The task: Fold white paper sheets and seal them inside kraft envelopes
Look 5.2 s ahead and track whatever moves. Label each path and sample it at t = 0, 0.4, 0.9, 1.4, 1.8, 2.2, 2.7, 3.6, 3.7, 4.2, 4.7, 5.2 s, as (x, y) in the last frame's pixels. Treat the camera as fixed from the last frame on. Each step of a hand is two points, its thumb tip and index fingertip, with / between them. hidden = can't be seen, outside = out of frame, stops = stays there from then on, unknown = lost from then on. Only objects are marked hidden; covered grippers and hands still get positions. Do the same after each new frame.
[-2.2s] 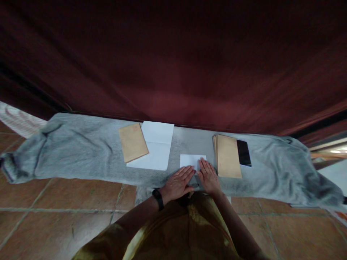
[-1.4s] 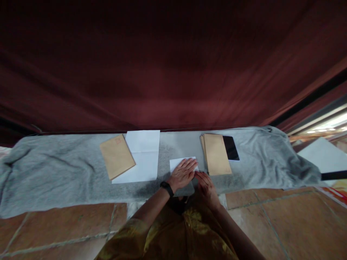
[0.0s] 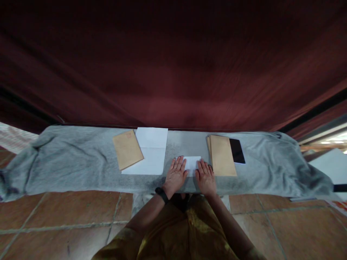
left hand: (188, 172)/(187, 160) (199, 175)/(197, 161) (191, 174)/(189, 161) (191, 174)/(188, 161) (203, 174)/(203, 163) (200, 169)/(200, 159) (196, 181)/(196, 167) (194, 187)/(195, 173) (194, 187)/(195, 173) (194, 186)/(197, 171) (187, 173)/(187, 163) (186, 159)/(187, 159)
right hand: (197, 172)/(198, 162) (198, 173)/(198, 162) (195, 171)/(196, 161) (197, 184)/(195, 172) (197, 186)/(192, 177) (197, 183)/(195, 173) (197, 182)/(195, 171) (196, 171)/(195, 161) (196, 169)/(195, 159) (197, 178)/(196, 167) (198, 181)/(199, 169) (202, 180)/(200, 169)

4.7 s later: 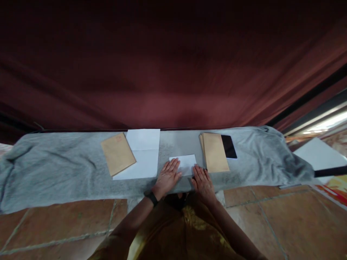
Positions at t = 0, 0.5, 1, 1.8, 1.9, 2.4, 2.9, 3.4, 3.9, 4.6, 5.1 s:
left hand: (181, 173)/(181, 163) (180, 159)/(181, 158) (177, 173)/(182, 170) (186, 172)/(186, 162) (185, 172)/(184, 161) (183, 172)/(181, 160) (180, 172)/(181, 161) (178, 172)/(175, 161) (184, 176)/(182, 164) (193, 173)/(194, 163) (193, 192)/(194, 178)
right hand: (193, 180)/(193, 168) (196, 179)/(194, 168) (201, 178)/(201, 166) (187, 173)/(186, 164) (187, 173)/(187, 163) (187, 173)/(188, 163) (183, 170)/(182, 161) (186, 172)/(189, 160) (190, 183)/(190, 171) (198, 181)/(193, 172) (191, 166)/(188, 158)

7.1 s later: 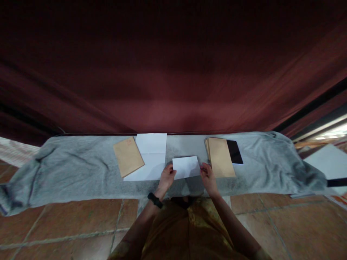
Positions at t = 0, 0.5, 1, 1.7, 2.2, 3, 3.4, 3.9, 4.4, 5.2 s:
left hand: (178, 171)/(178, 168) (180, 174)/(183, 165) (187, 186)/(188, 174) (176, 182)/(183, 174) (177, 160)/(175, 164) (187, 174)/(187, 163) (188, 175)/(187, 163) (186, 177)/(183, 164) (187, 172)/(185, 161) (180, 175)/(177, 162)
right hand: (200, 170)/(200, 164) (188, 175)/(187, 165) (178, 173)/(174, 165) (191, 176)/(192, 164) (197, 164)/(195, 162) (188, 169)/(186, 161) (189, 172)/(189, 162) (189, 173)/(190, 162) (191, 172)/(190, 162) (184, 175)/(182, 166)

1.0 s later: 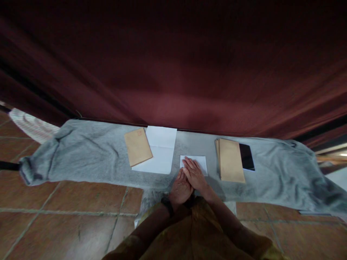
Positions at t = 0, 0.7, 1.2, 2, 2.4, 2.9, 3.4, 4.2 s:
left hand: (193, 184)/(195, 172) (182, 178)/(190, 171) (186, 157)/(184, 161) (194, 172)/(195, 161) (195, 173)/(195, 161) (193, 174)/(191, 161) (194, 170)/(193, 159) (186, 171)/(185, 159)
right hand: (185, 170)/(182, 161) (198, 175)/(200, 163) (206, 163)/(204, 161) (195, 167)/(194, 159) (196, 171)/(197, 161) (196, 171)/(198, 161) (198, 171)/(199, 160) (191, 172)/(189, 163)

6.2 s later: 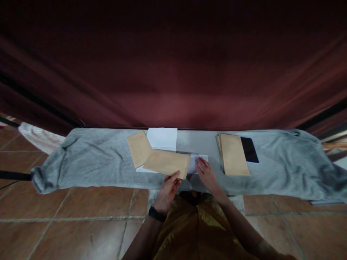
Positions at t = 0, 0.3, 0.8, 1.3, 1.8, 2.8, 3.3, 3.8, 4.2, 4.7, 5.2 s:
kraft envelope: (167, 163) (173, 164) (181, 165) (184, 169) (185, 172) (196, 177) (200, 184) (203, 195) (200, 197) (195, 197) (182, 183)
left hand: (181, 173)/(176, 175) (182, 171)/(180, 172) (193, 185)/(191, 182) (190, 183)/(196, 161) (193, 184)/(196, 162) (189, 189)/(194, 165) (195, 196)/(199, 171) (195, 202)/(206, 187) (196, 209)/(210, 194) (196, 210)/(208, 196) (183, 191)/(194, 176)
right hand: (196, 166)/(195, 160) (191, 169)/(189, 169) (199, 170)/(195, 166) (203, 172)/(199, 170) (208, 173)/(206, 173) (209, 176)/(202, 174) (221, 188)/(215, 189) (187, 187)/(188, 178) (187, 194)/(199, 179) unknown

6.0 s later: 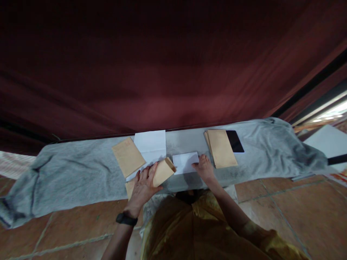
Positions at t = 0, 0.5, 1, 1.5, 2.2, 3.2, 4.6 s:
folded white paper sheet: (186, 162) (192, 156) (185, 165) (185, 165) (191, 160) hidden hidden
kraft envelope: (151, 178) (152, 177) (154, 179) (162, 175) (172, 171) (184, 156) (188, 151)
left hand: (160, 183)/(156, 164) (161, 185)/(156, 164) (163, 187)/(159, 164) (170, 185)/(166, 162) (178, 181)/(179, 160) (183, 170)/(184, 169) (183, 159)/(179, 151)
right hand: (194, 164)/(198, 159) (201, 157)/(201, 158) (196, 163)/(197, 167) (193, 162)/(193, 168) (193, 165)/(193, 159) (202, 160)/(200, 161) (202, 168)/(197, 162)

